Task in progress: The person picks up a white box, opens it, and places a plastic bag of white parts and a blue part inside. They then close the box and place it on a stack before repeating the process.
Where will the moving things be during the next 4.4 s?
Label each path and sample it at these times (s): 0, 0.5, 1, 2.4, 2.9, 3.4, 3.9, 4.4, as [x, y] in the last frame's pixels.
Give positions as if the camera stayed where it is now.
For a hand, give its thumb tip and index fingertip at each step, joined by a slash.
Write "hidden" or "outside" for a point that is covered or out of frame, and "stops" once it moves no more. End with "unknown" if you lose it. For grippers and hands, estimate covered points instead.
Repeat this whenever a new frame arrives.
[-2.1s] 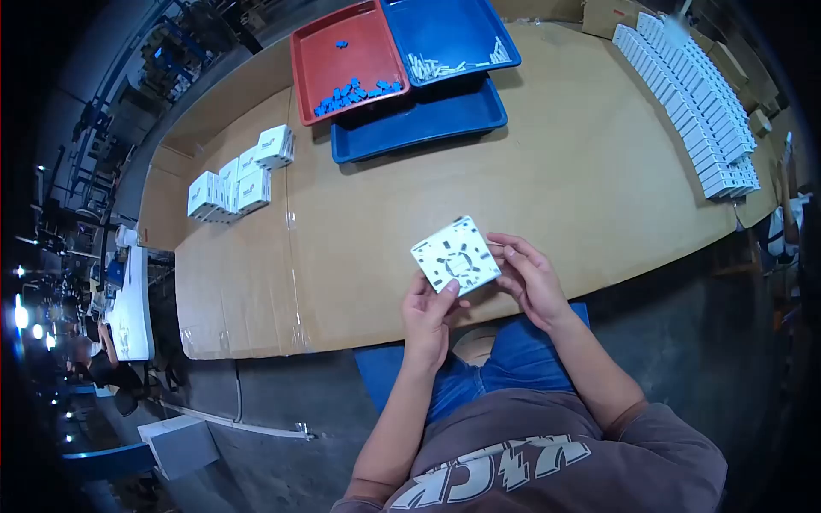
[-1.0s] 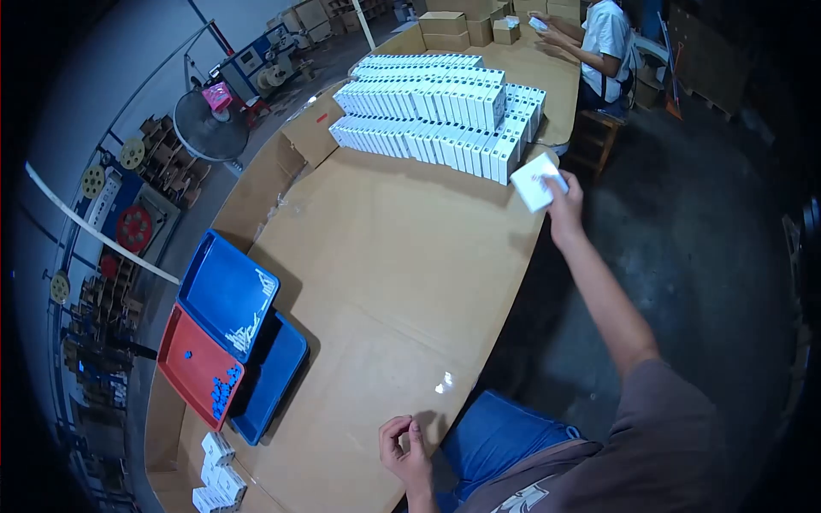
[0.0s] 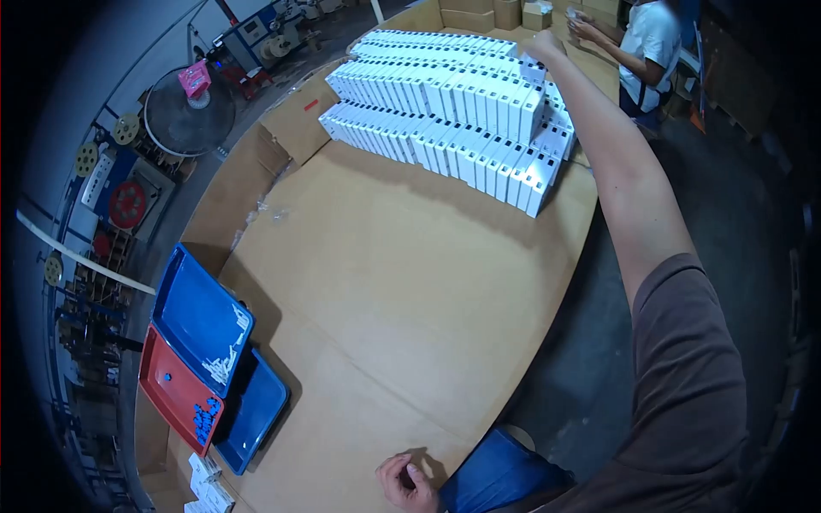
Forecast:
white square box base: [204, 468] [204, 468] [204, 468] [203, 465] outside outside outside outside
white square box lid: [199, 466] [199, 466] [199, 466] [197, 467] outside outside outside outside
left hand: [415, 462]/[408, 456] [415, 463]/[411, 457] [407, 476]/[391, 470] outside outside outside outside/[323, 512] outside
right hand: [520, 41]/[534, 48] [521, 30]/[531, 41] [566, 73]/[562, 65] [199, 470]/[214, 459] [203, 512]/[191, 510] outside outside outside

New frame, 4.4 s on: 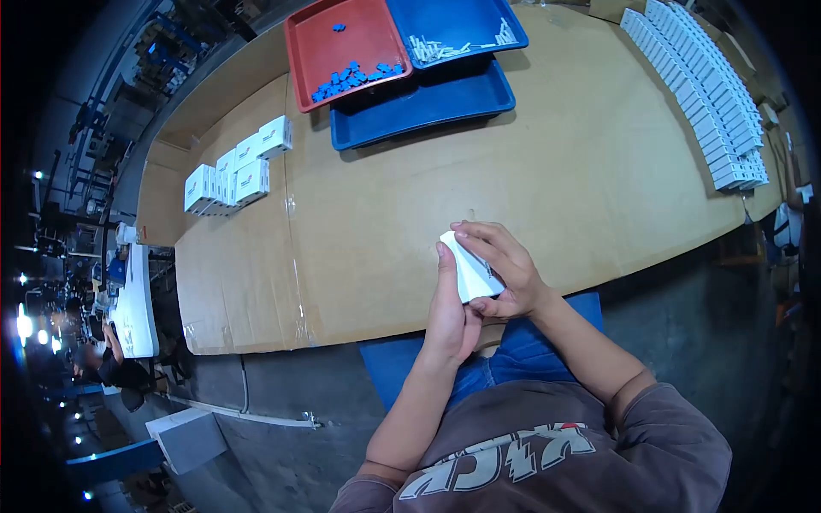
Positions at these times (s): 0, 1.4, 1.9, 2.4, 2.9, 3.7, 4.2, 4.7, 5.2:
white square box base: [467, 269] [451, 284] [444, 278] [470, 280] [468, 271] [446, 274] [453, 280] [453, 276] [446, 280]
white square box lid: [477, 268] [457, 282] [452, 276] [478, 277] [476, 271] [454, 272] [461, 278] [460, 274] [455, 279]
left hand: [433, 246]/[473, 235] [429, 270]/[461, 259] [419, 266]/[452, 252] [450, 269]/[451, 239] [464, 271]/[452, 235] [419, 257]/[448, 250] [433, 261]/[463, 256] [433, 261]/[462, 252] [428, 270]/[458, 258]
right hand: [466, 303]/[460, 236] [466, 325]/[444, 254] [470, 305]/[436, 245] [504, 245]/[449, 228] [491, 255]/[455, 225] [446, 314]/[435, 246] [452, 308]/[441, 247] [461, 308]/[445, 248] [467, 311]/[440, 253]

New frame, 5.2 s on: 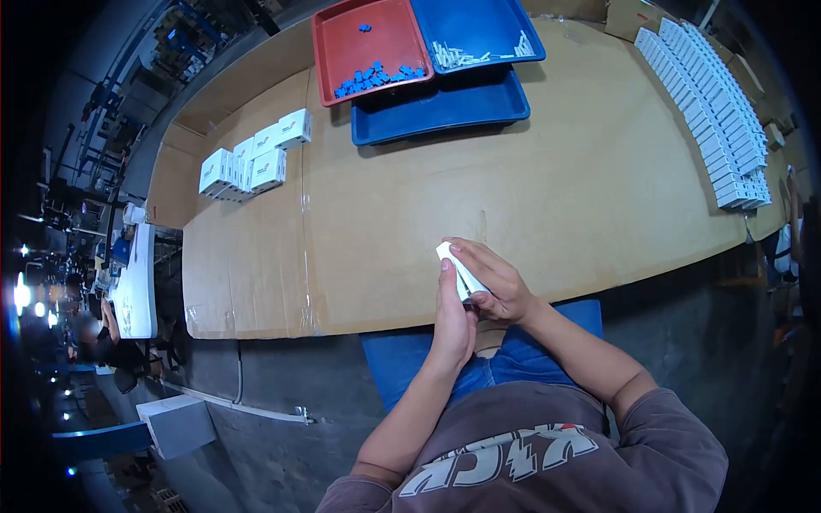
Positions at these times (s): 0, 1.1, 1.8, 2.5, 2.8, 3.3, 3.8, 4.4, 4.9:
white square box base: [457, 273] [462, 310] [471, 318] [456, 306] [463, 301] [463, 293] [468, 302] [439, 278] [449, 273]
white square box lid: [466, 272] [474, 308] [481, 314] [466, 298] [476, 291] [479, 288] [484, 301] [453, 273] [462, 271]
left hand: [439, 263]/[467, 255] [466, 322]/[447, 268] [495, 350]/[445, 276] [459, 329]/[442, 263] [465, 332]/[448, 252] [436, 274]/[478, 254] [446, 281]/[490, 269] [421, 273]/[442, 248] [445, 268]/[472, 265]
right hand: [475, 302]/[452, 247] [484, 335]/[478, 295] [484, 329]/[472, 295] [475, 308]/[452, 282] [482, 301]/[463, 271] [476, 334]/[470, 261] [476, 350]/[475, 269] [480, 312]/[463, 268] [485, 292]/[477, 267]

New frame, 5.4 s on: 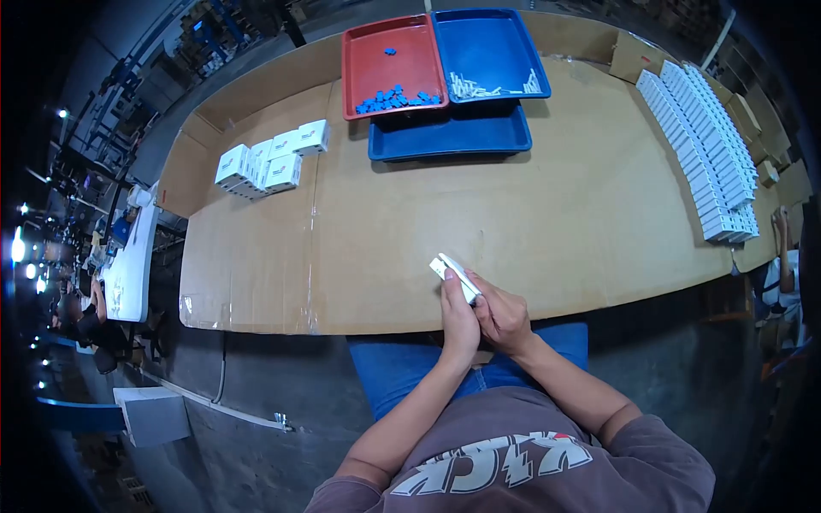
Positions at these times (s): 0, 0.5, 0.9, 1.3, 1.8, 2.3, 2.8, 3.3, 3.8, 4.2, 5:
white square box base: [450, 277] [448, 276] [447, 275] [464, 280] [448, 272] [450, 289] [432, 264] [415, 246] [422, 235] stops
white square box lid: [460, 276] [459, 274] [457, 274] [471, 277] [460, 277] [475, 276] [494, 248] [493, 249] [474, 222] stops
left hand: [443, 271]/[469, 275] [442, 272]/[465, 273] [450, 277]/[431, 246] [479, 295]/[426, 238] [436, 283]/[438, 239] [418, 288]/[437, 245] [396, 255]/[418, 233] [436, 294]/[427, 263] [446, 275]/[432, 252] stops
right hand: [477, 294]/[473, 273] [476, 294]/[470, 273] [475, 286]/[465, 264] [472, 287]/[466, 265] [452, 306]/[460, 261] [491, 286]/[475, 264] [509, 254]/[512, 226] [494, 286]/[495, 268] [475, 167]/[475, 155] [463, 121]/[489, 114] [442, 134]/[449, 120]

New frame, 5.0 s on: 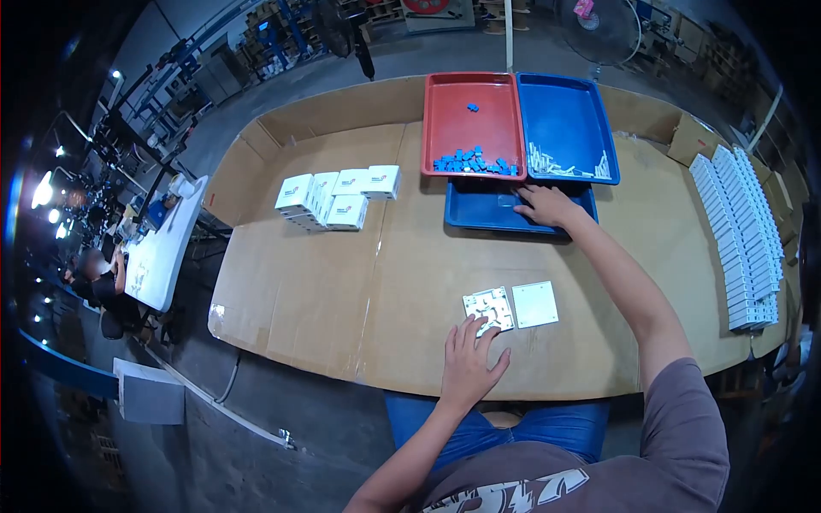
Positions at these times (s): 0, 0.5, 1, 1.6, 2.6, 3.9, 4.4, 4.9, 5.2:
small clear plastic bag: hidden [541, 206] [562, 228] [540, 335] [541, 308] [522, 296] [512, 267] [530, 261] [523, 258]
small white wall plug: hidden hidden hidden hidden hidden [546, 168] [553, 170] [539, 240] hidden
left hand: [505, 352]/[496, 331] [504, 352]/[495, 331] [498, 353]/[491, 337] [539, 349]/[532, 343] [533, 299]/[538, 300] [521, 281]/[540, 292] [497, 247]/[535, 256] [514, 244]/[542, 257] [505, 244]/[534, 255]
right hand: [515, 207]/[522, 192] [555, 201]/[547, 193] [580, 228]/[585, 214] [545, 335]/[549, 326] [546, 304]/[540, 296] [553, 171]/[550, 168] [561, 175]/[562, 173] [552, 242]/[544, 238] [535, 240]/[531, 249]

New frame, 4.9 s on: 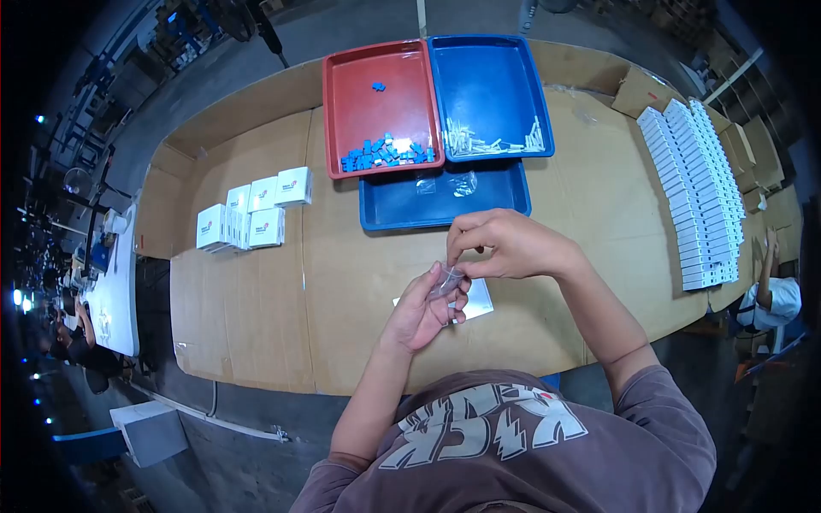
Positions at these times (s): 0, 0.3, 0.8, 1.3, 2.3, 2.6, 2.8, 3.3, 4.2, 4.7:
small clear plastic bag: [446, 285] [438, 283] [435, 281] [445, 292] [437, 275] [453, 292] [453, 300] [444, 312] [448, 306] [446, 305]
small white wall plug: hidden hidden hidden hidden [472, 233] [463, 272] [452, 291] hidden hidden hidden
left hand: [429, 262]/[462, 272] [420, 265]/[453, 271] [425, 267]/[452, 262] [431, 272]/[468, 278] [414, 259]/[452, 260] [436, 268]/[468, 274] [438, 280]/[467, 288] [430, 290]/[458, 298] [436, 288]/[455, 288] [431, 286]/[461, 288]
right hand: [467, 268]/[459, 262] [446, 275]/[445, 276] [431, 280]/[440, 282] [478, 142]/[478, 141] [479, 230]/[474, 219] [469, 273]/[468, 265] [464, 292]/[460, 285] [453, 307]/[449, 306] [440, 298]/[438, 300] [481, 146]/[477, 143]

